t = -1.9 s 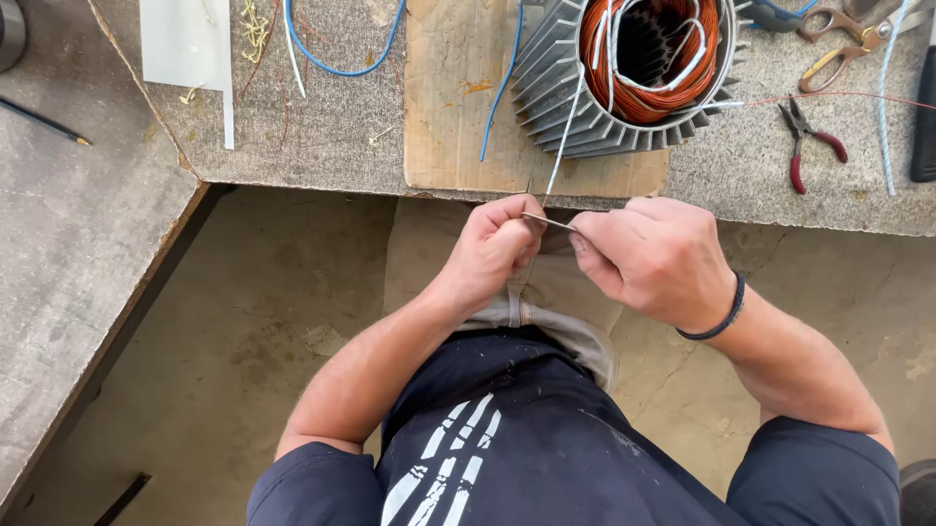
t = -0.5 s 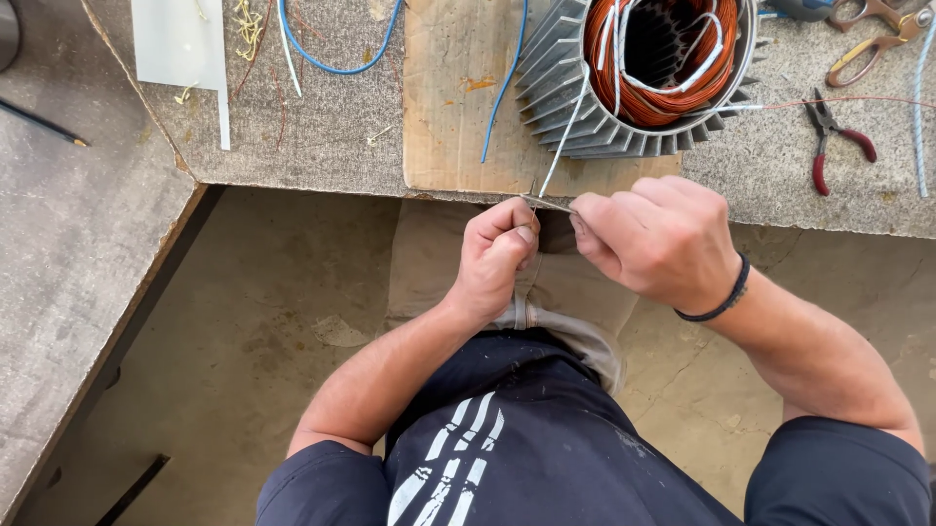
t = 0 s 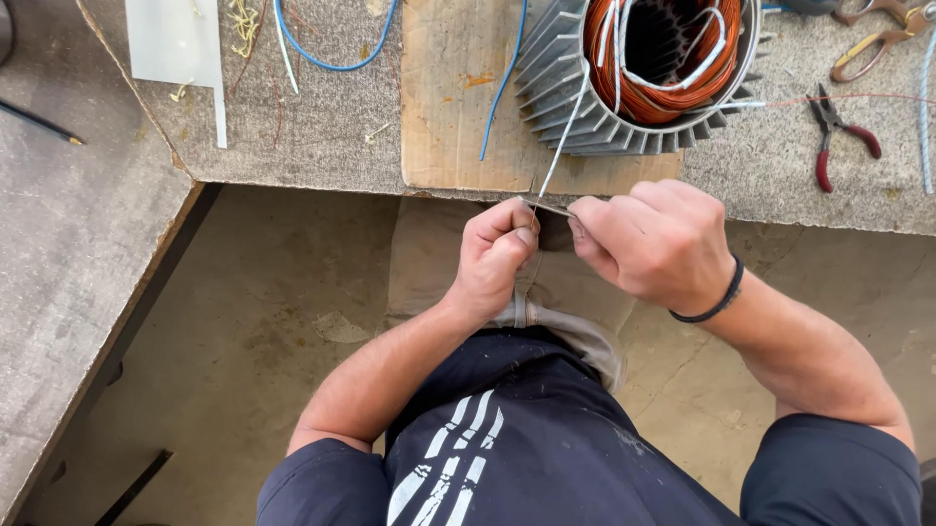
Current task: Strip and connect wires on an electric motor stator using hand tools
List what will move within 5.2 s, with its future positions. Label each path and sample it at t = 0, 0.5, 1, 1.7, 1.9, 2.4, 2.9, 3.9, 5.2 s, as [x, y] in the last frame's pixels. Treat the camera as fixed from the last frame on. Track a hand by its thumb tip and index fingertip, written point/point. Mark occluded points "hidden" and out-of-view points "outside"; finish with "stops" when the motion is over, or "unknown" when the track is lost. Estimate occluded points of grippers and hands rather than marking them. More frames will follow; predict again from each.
small flat metal blade: [550, 207] [555, 217] [572, 239] [594, 194] [546, 214] [536, 206] [535, 194] [534, 193] [527, 206]
left hand: [534, 236]/[528, 250] [536, 242]/[530, 256] [531, 245]/[524, 264] [546, 205]/[545, 245] [535, 229]/[540, 268] [516, 218]/[505, 266] [516, 219]/[499, 267] [524, 216]/[494, 249] [532, 222]/[502, 249]
right hand: [581, 228]/[587, 210] [587, 244]/[588, 220] [610, 252]/[600, 240] [591, 208]/[581, 204] [538, 216]/[536, 200] [524, 209]/[516, 191] [540, 195]/[526, 183] [570, 215]/[553, 171] [552, 219]/[534, 203]

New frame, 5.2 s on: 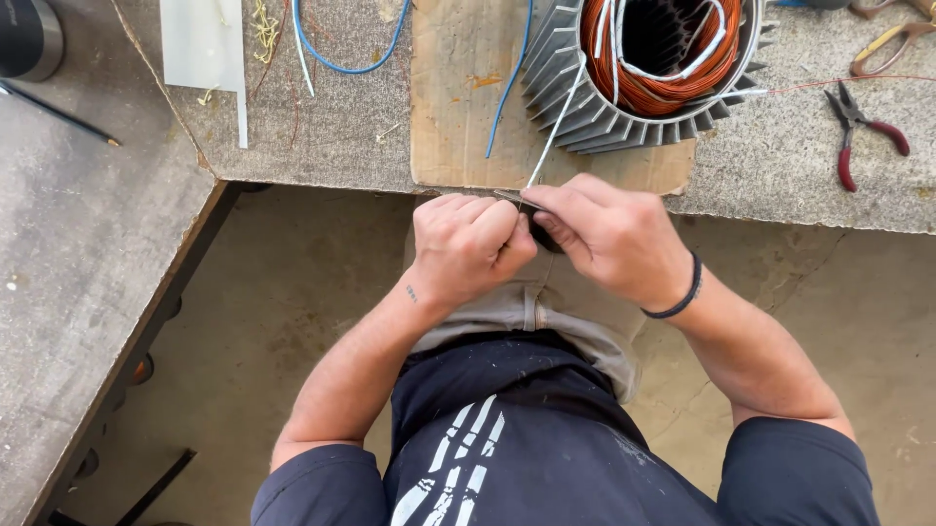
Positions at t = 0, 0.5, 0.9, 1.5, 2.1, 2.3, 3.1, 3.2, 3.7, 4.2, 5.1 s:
small flat metal blade: [518, 200] [521, 197] [512, 202] [514, 190] [509, 205] [584, 180] [521, 216] [529, 199] [568, 201] [607, 204] [825, 227]
copper lead wire with white sleeve: [554, 131] [553, 132] [549, 128] [555, 132] [555, 133] [550, 135] [547, 136] [546, 138] [552, 135] [566, 126] [681, 162]
left hand: [522, 217]/[494, 244] [518, 216]/[490, 245] [508, 218]/[499, 260] [517, 223]/[503, 258] [517, 225]/[503, 259] [508, 218]/[494, 253] [510, 221]/[498, 261] [515, 226]/[503, 268] [513, 214]/[492, 245] [535, 168]/[582, 159] [666, 128]/[686, 148]
right hand: [541, 213]/[524, 198] [537, 208]/[525, 196] [531, 216]/[512, 195] [533, 205]/[511, 178] [533, 224]/[511, 197] [598, 207]/[577, 153] [526, 214]/[520, 203] [539, 195]/[535, 185] [575, 201]/[575, 191] [555, 233]/[599, 185] [831, 243]/[764, 236]

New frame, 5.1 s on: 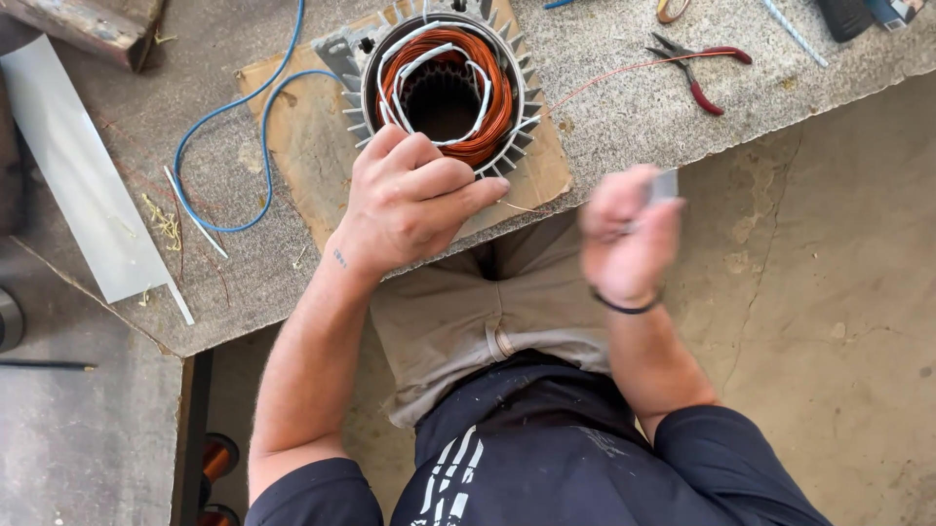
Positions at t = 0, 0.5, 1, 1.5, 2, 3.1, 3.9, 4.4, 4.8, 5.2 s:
small flat metal blade: [663, 187] [569, 165] [530, 175] [656, 138] [545, 165] [545, 235] [592, 244] [576, 269] [525, 247] [502, 210]
copper lead wire with white sleeve: [500, 200] [519, 194] [507, 190] [510, 177] [514, 181] [492, 218] [493, 225] [491, 217] [502, 205] [497, 212]
left hand: [468, 184]/[504, 184] [480, 194]/[521, 178] [507, 184]/[500, 184] [498, 173]/[494, 176] [500, 174]/[497, 177] [471, 185]/[477, 204] [474, 196]/[466, 211] [475, 195]/[468, 204] [486, 197]/[478, 204] [486, 187]/[478, 203]
right hand: [669, 201]/[625, 212] [544, 208]/[559, 163] [515, 206]/[527, 176] [684, 151]/[611, 177] [519, 181]/[538, 177] [518, 250]/[563, 192] [555, 270]/[605, 197] [544, 290]/[587, 227] [529, 222]/[511, 234] [497, 217]/[484, 236]

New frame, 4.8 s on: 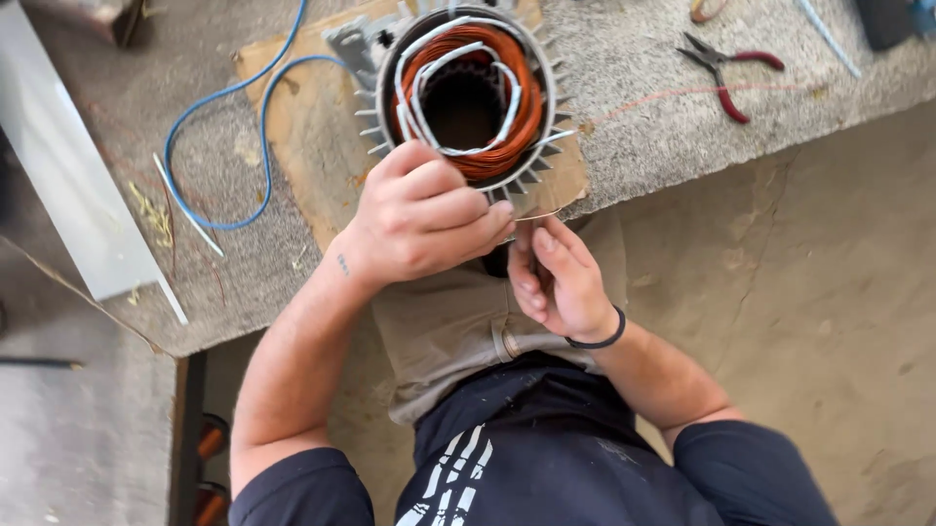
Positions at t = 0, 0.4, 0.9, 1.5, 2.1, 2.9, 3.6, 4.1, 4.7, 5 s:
small flat metal blade: [538, 260] [524, 220] [650, 211] [603, 221] [564, 240] [723, 211] [591, 224] [520, 232] [522, 232] [569, 231]
copper lead wire with white sleeve: [519, 219] [512, 226] [530, 227] [522, 232] [523, 210] [518, 212] [515, 211] [503, 205] [505, 204] [514, 213]
right hand: [543, 234]/[523, 245] [511, 228]/[495, 247] [623, 226]/[625, 242] [576, 234]/[593, 238] [597, 261]/[526, 193] [704, 221]/[715, 183] [576, 233]/[581, 181] [515, 249]/[507, 195] [510, 248]/[512, 183] [562, 244]/[566, 191]

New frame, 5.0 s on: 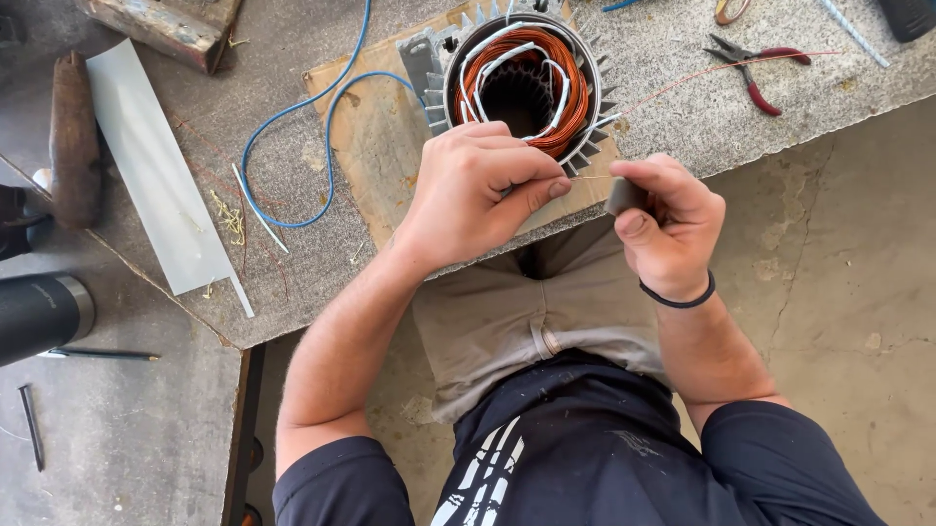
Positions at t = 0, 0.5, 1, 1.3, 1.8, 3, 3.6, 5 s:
small flat metal blade: [624, 197] [583, 203] [590, 217] [773, 209] [687, 188] [656, 126] stops
copper lead wire with white sleeve: [576, 177] [565, 176] [570, 183] [568, 189] [586, 194] [553, 141] [557, 151] [509, 161]
left hand: [567, 176]/[557, 189] [561, 179]/[552, 191] [563, 186]/[551, 193] [560, 190]/[551, 197] [578, 191]/[584, 182] [533, 143]/[544, 136] [539, 150]/[540, 144] [475, 158]/[476, 153]
right hand: [616, 213]/[616, 168] [568, 219]/[573, 175] [572, 237]/[579, 180] [719, 216]/[771, 172] [673, 195]/[687, 163] [868, 160]/[848, 147] [921, 135]/[884, 106] [587, 163]/[593, 130]

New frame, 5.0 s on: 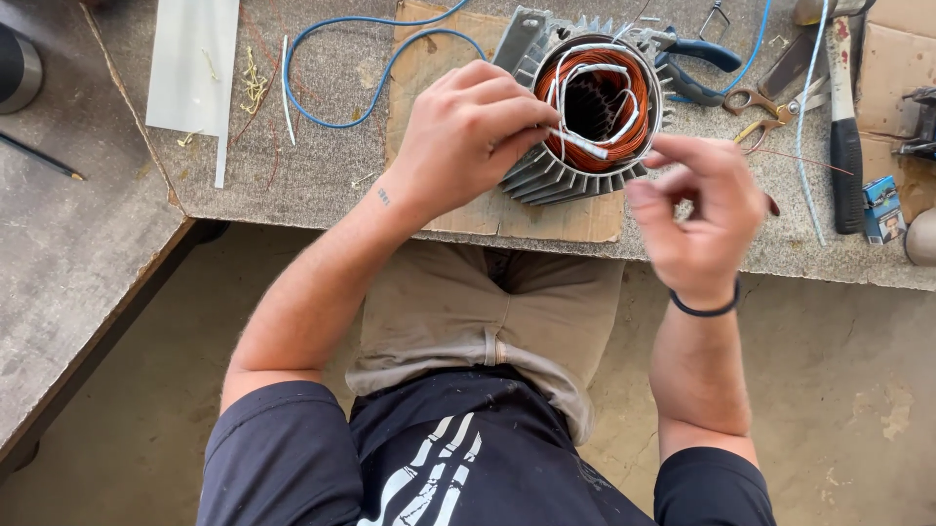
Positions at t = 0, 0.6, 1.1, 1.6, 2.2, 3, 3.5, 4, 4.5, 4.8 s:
copper lead wire with white sleeve: [578, 142] [597, 65] [573, 72] [564, 67] [605, 171] [636, 148] [660, 112] [640, 109] [647, 136] [651, 148]
left hand: [552, 125]/[553, 122] [560, 78]/[566, 71] [562, 90]/[564, 78] [560, 82]/[554, 81] [584, 121]/[546, 124] [597, 144]/[607, 155] [653, 101]/[621, 122] [635, 114]/[599, 119] [645, 107]/[644, 111] [637, 117]/[640, 128]
right hand: [637, 176]/[659, 148] [580, 70]/[579, 75] [609, 39]/[600, 39] [594, 20]/[588, 35] [673, 207]/[666, 208] [681, 131]/[676, 137] [793, 162]/[779, 173] [678, 182]/[667, 197] [627, 163]/[631, 153] [665, 176]/[671, 176]

